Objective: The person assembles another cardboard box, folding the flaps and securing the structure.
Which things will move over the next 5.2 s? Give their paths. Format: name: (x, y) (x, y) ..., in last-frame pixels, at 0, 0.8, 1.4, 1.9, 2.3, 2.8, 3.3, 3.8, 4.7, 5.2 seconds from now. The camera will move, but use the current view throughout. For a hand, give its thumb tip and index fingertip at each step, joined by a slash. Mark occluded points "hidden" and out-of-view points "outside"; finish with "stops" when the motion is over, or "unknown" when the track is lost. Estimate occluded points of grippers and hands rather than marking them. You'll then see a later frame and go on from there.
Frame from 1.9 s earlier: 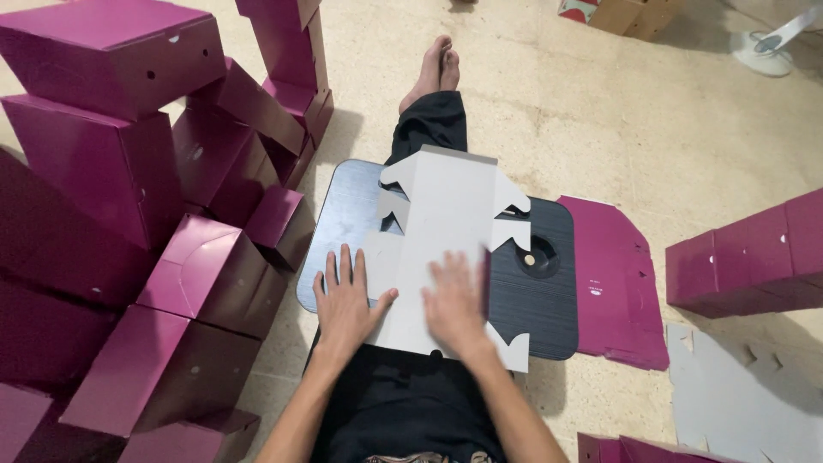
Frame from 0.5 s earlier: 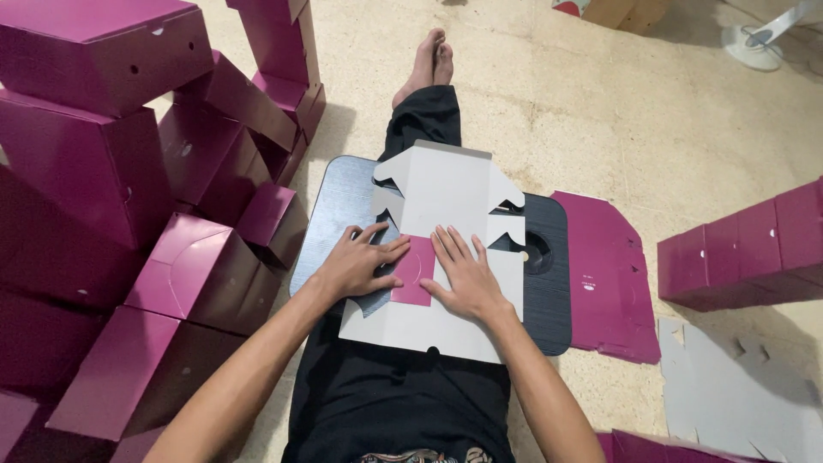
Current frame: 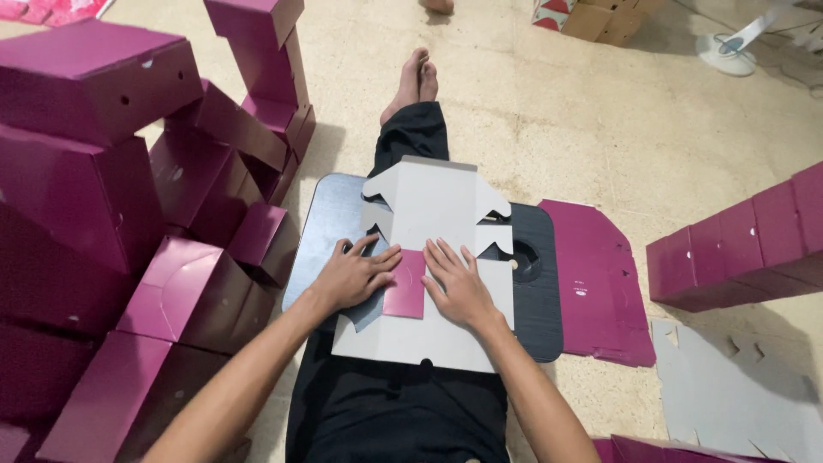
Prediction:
left hand: (393, 277)/(401, 256) (399, 316)/(406, 257) (396, 315)/(409, 254) (404, 349)/(398, 301) (388, 356)/(402, 308) (407, 301)/(415, 272) (402, 299)/(420, 280) (403, 300)/(415, 285) (385, 308)/(392, 276) (412, 341)/(391, 304)
right hand: (419, 279)/(421, 251) (430, 274)/(424, 249) (436, 270)/(426, 249) (436, 285)/(430, 271) (454, 360)/(427, 320) (447, 313)/(447, 269) (457, 329)/(462, 269) (397, 324)/(405, 251) (438, 311)/(449, 263) (448, 296)/(449, 261)

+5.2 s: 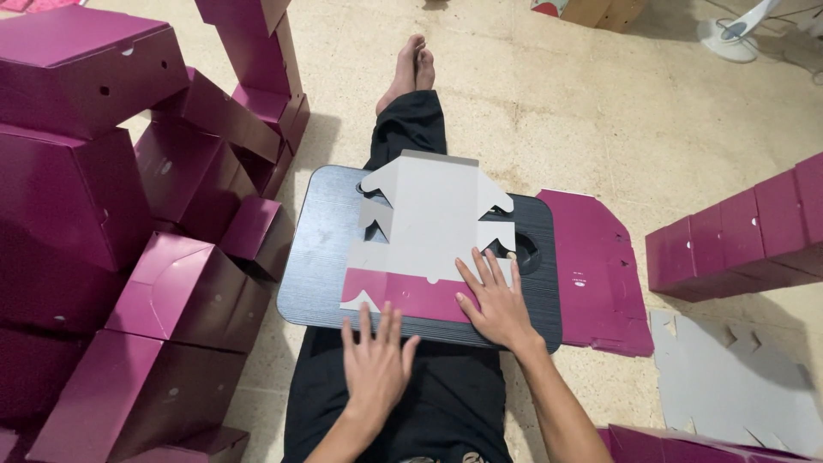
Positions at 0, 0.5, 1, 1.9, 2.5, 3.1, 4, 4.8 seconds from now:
magenta and white foldable cardboard box: (435, 244) (436, 245) (456, 252) (453, 270) (468, 275) (474, 277) stops
left hand: (420, 342)/(398, 305) (481, 360)/(468, 321) (419, 314)/(382, 275) (368, 267)/(366, 224) (362, 359)/(384, 312) (384, 293)/(382, 270) (386, 303)/(393, 272) (368, 286)/(382, 263)
right hand: (456, 295)/(457, 259) (457, 294)/(458, 258) (423, 322)/(450, 287) (446, 288)/(445, 268) (457, 297)/(456, 272) (456, 306)/(456, 277) (391, 310)/(396, 256) (395, 309)/(394, 260)

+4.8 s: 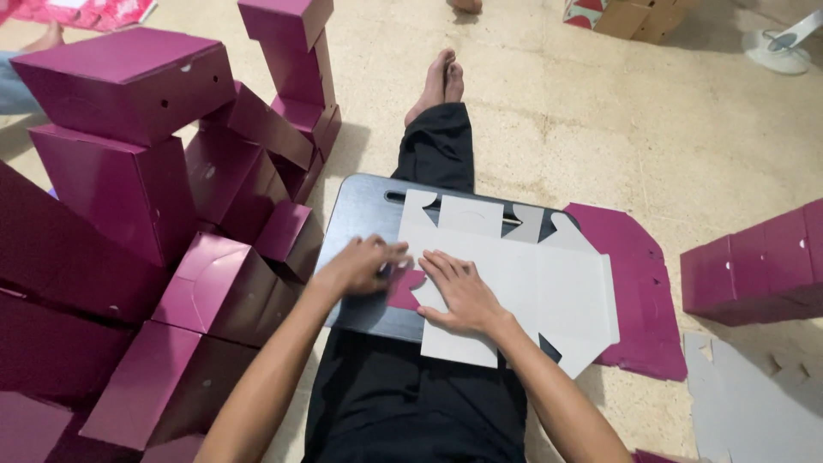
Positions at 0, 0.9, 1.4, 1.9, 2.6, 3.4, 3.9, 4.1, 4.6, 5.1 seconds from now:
magenta and white foldable cardboard box: (502, 283) (496, 282) (495, 273) (492, 274) (496, 275) (498, 284) (497, 279) (492, 276) (484, 269) (483, 273)
left hand: (391, 286)/(406, 265) (432, 226)/(424, 216) (435, 284)/(412, 235) (435, 270)/(414, 242) (438, 274)/(413, 242) (439, 258)/(423, 225) (424, 242)/(420, 222) (406, 237)/(404, 217) (403, 234)/(399, 213) (401, 236)/(393, 214)
right hand: (417, 311)/(417, 263) (428, 276)/(425, 278) (435, 239)/(442, 215) (416, 219)/(438, 184) (424, 225)/(470, 188) (438, 220)/(463, 199) (445, 217)/(455, 196) (431, 214)/(455, 197) (408, 212)/(457, 176) (433, 234)/(442, 211)

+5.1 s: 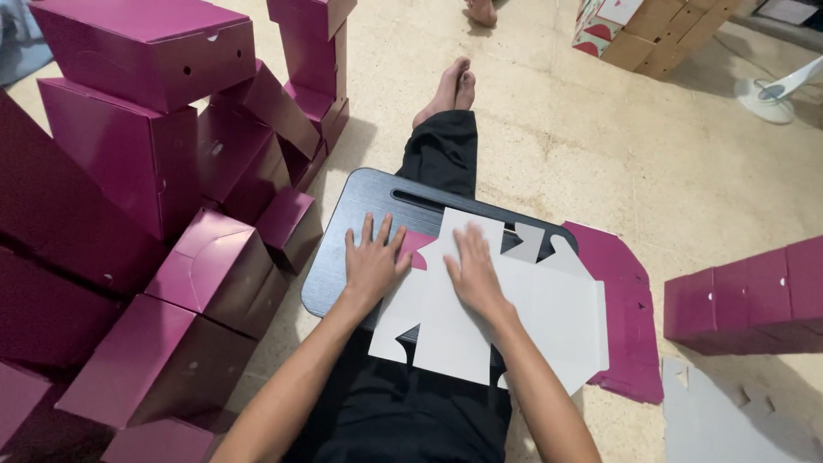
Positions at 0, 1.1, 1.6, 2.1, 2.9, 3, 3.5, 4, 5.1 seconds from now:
magenta and white foldable cardboard box: (491, 298) (510, 314) (514, 315) (507, 305) (514, 296) (520, 298) (493, 285) (476, 292) (515, 285)
left hand: (412, 253)/(404, 229) (440, 280)/(433, 243) (448, 322)/(452, 282) (456, 418)/(482, 335) (470, 308)/(470, 295) (477, 311)/(477, 292) (490, 326)/(491, 303) (497, 328)/(474, 330) (496, 305)/(497, 298)
right hand: (444, 253)/(454, 231) (472, 320)/(478, 288) (472, 321)/(480, 286) (518, 345)/(512, 320) (542, 350)/(536, 331) (533, 345)/(524, 329) (511, 360)/(493, 314) (500, 366)/(504, 358) (536, 320)/(524, 305)

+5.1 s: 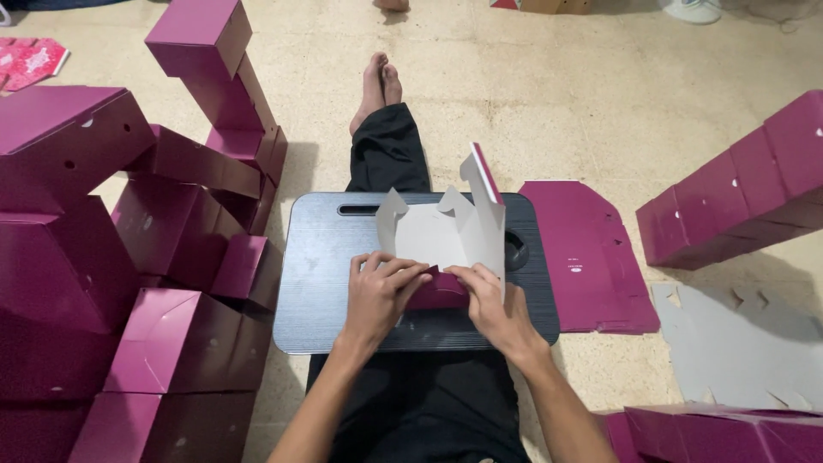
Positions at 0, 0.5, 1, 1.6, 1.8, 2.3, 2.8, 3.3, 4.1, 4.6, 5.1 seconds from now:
magenta and white foldable cardboard box: (440, 251) (433, 242) (424, 243) (421, 268) (412, 264) (431, 274) (418, 266) (411, 255) (415, 247) (413, 242) (411, 240)
left hand: (429, 274)/(428, 268) (457, 303)/(442, 292) (457, 307)/(441, 304) (474, 271)/(471, 269) (471, 256)/(467, 247) (428, 267)/(432, 264) (374, 329)/(408, 300) (411, 303)/(398, 307) (418, 276)/(427, 275) stops
right hand: (467, 278)/(450, 267) (459, 286)/(462, 298) (462, 291)/(461, 288) (473, 288)/(461, 277) (474, 273)/(459, 273) (407, 367)/(413, 364) (450, 350)/(444, 324) (452, 304)/(444, 290) (473, 274)/(467, 271) (468, 263)/(462, 251) (459, 273)/(441, 263)

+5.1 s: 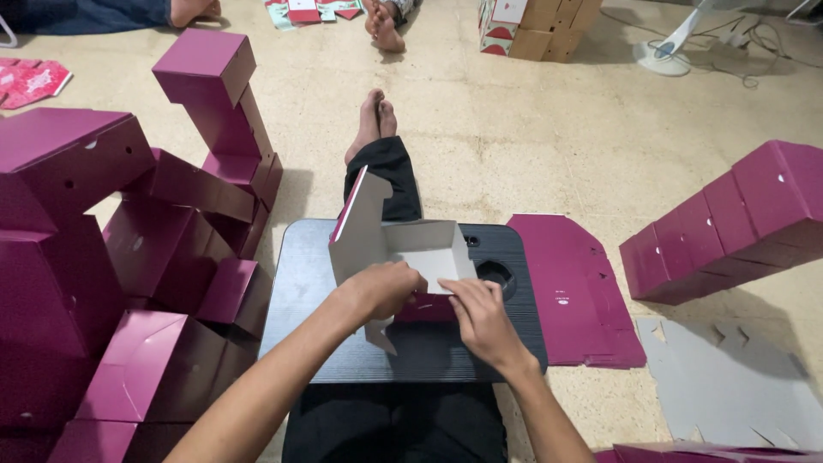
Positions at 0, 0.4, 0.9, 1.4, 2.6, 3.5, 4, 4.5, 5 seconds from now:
magenta and white foldable cardboard box: (409, 264) (426, 266) (423, 270) (427, 284) (432, 292) (432, 301) (434, 291) (433, 281) (429, 289)
left hand: (410, 300)/(417, 298) (405, 332)/(417, 314) (403, 295)/(396, 290) (392, 315)/(391, 338) (377, 281)/(388, 263) (383, 283)/(392, 265) (357, 273)/(352, 274) (376, 275)/(369, 237) (386, 283)/(379, 248)
right hand: (454, 296)/(437, 287) (465, 290)/(449, 282) (459, 290)/(440, 287) (440, 316)/(434, 311) (471, 278)/(479, 269) (475, 283)/(498, 269) (511, 261)/(511, 251) (484, 275)/(497, 249) (485, 289)/(494, 261)

